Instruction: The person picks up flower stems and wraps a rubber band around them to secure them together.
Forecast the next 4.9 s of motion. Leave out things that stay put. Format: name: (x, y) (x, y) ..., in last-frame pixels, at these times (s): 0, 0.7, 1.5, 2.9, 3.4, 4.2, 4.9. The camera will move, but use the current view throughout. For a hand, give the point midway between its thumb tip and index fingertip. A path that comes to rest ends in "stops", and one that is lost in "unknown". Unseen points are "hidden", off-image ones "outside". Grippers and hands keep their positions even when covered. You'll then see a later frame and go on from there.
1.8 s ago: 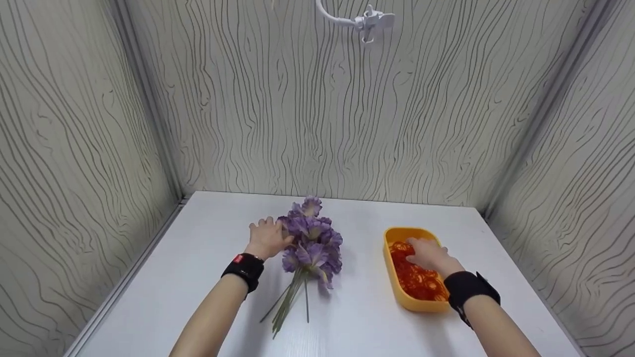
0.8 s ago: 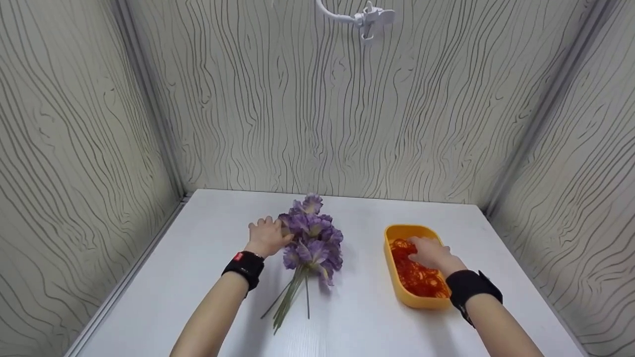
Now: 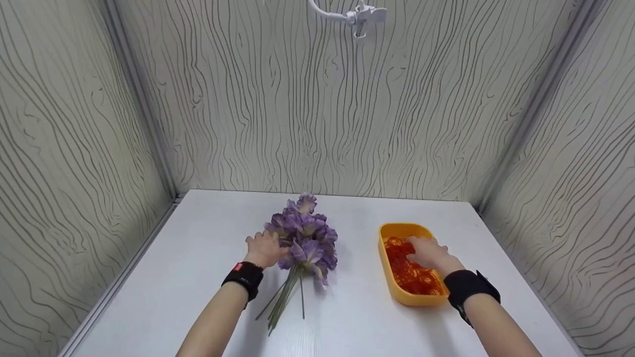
bunch of purple irises: (303, 251) (303, 251) (304, 250) (301, 248) (304, 238) (307, 211) (311, 202)
left hand: (290, 251) (301, 269) (307, 277) (301, 278) (303, 270) (321, 240) (330, 231)
right hand: (414, 257) (415, 260) (419, 262) (425, 266) (418, 261) (394, 255) (360, 256)

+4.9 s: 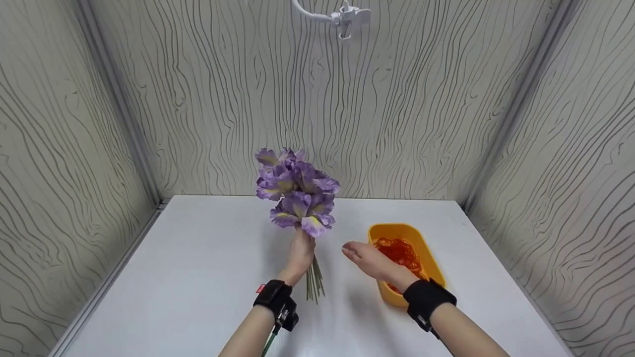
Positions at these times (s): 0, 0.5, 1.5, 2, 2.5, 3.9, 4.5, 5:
bunch of purple irises: (300, 205) (295, 204) (292, 203) (282, 205) (277, 208) (267, 222) stops
left hand: (319, 234) (320, 237) (324, 240) (320, 243) (319, 243) (326, 262) (326, 266) (324, 267)
right hand: (350, 258) (331, 261) (322, 269) (324, 271) (325, 270) (331, 274) stops

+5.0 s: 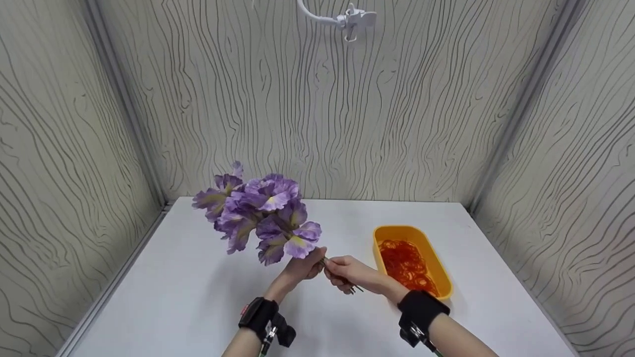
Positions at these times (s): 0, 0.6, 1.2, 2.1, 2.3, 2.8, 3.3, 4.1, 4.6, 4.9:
bunch of purple irises: (270, 220) (257, 226) (252, 228) (239, 233) (238, 233) (238, 233) (239, 233) (238, 231) (231, 232) (231, 233)
red rubber band: hidden hidden hidden hidden hidden hidden hidden (393, 261) (375, 255) (362, 260)
left hand: (329, 269) (321, 271) (317, 272) (304, 276) (305, 276) (305, 276) (305, 275) (305, 275) (304, 266) (304, 266)
right hand: (335, 281) (366, 267) (406, 277) (410, 290) (411, 293) (414, 291) (411, 284) (400, 265) (384, 262) (372, 268)

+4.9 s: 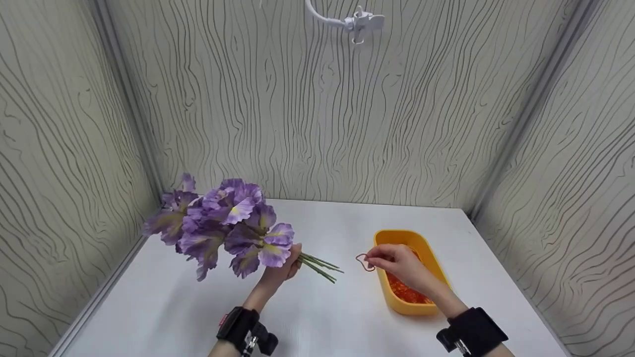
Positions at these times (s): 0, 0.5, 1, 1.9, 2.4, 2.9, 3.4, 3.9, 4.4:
bunch of purple irises: (234, 230) (232, 228) (238, 227) (254, 226) (264, 225) (269, 226) (273, 228) (268, 230) (260, 230)
red rubber band: (365, 262) (354, 268) (355, 266) (349, 268) (343, 265) (340, 263) (340, 257) (346, 259) hidden
left hand: (307, 266) (308, 262) (311, 262) (324, 269) (331, 273) (335, 277) (339, 282) (342, 283) (340, 276)
right hand: (375, 270) (364, 274) (363, 270) (351, 264) (344, 258) (338, 253) (337, 242) (344, 244) (338, 260)

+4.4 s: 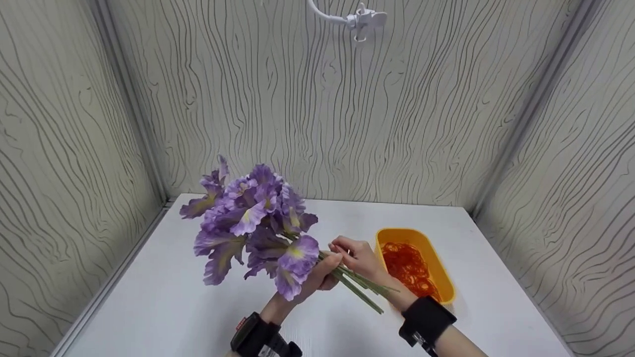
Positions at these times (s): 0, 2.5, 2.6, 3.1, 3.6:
bunch of purple irises: (263, 229) (246, 206) (250, 205) (263, 203) (270, 211)
red rubber band: hidden (334, 252) (337, 253) (346, 255) (350, 259)
left hand: (343, 274) (318, 257) (318, 261) (324, 272) (327, 276)
right hand: (341, 259) (358, 258) (362, 256) (375, 247) (374, 245)

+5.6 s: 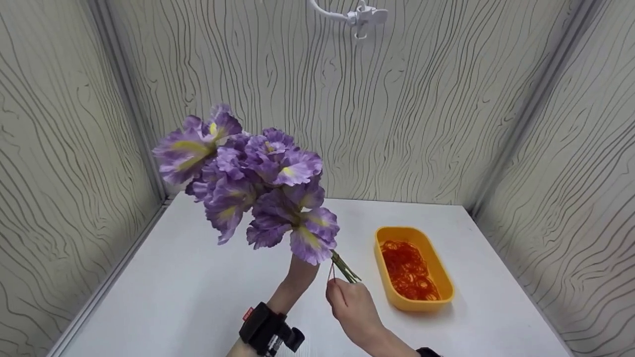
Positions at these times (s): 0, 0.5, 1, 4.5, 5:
bunch of purple irises: (265, 191) (275, 190) (292, 189) (292, 189) hidden
red rubber band: (331, 270) (344, 268) (352, 271) (366, 289) (364, 293)
right hand: (338, 299) (358, 286) (375, 281) (383, 304) (381, 303)

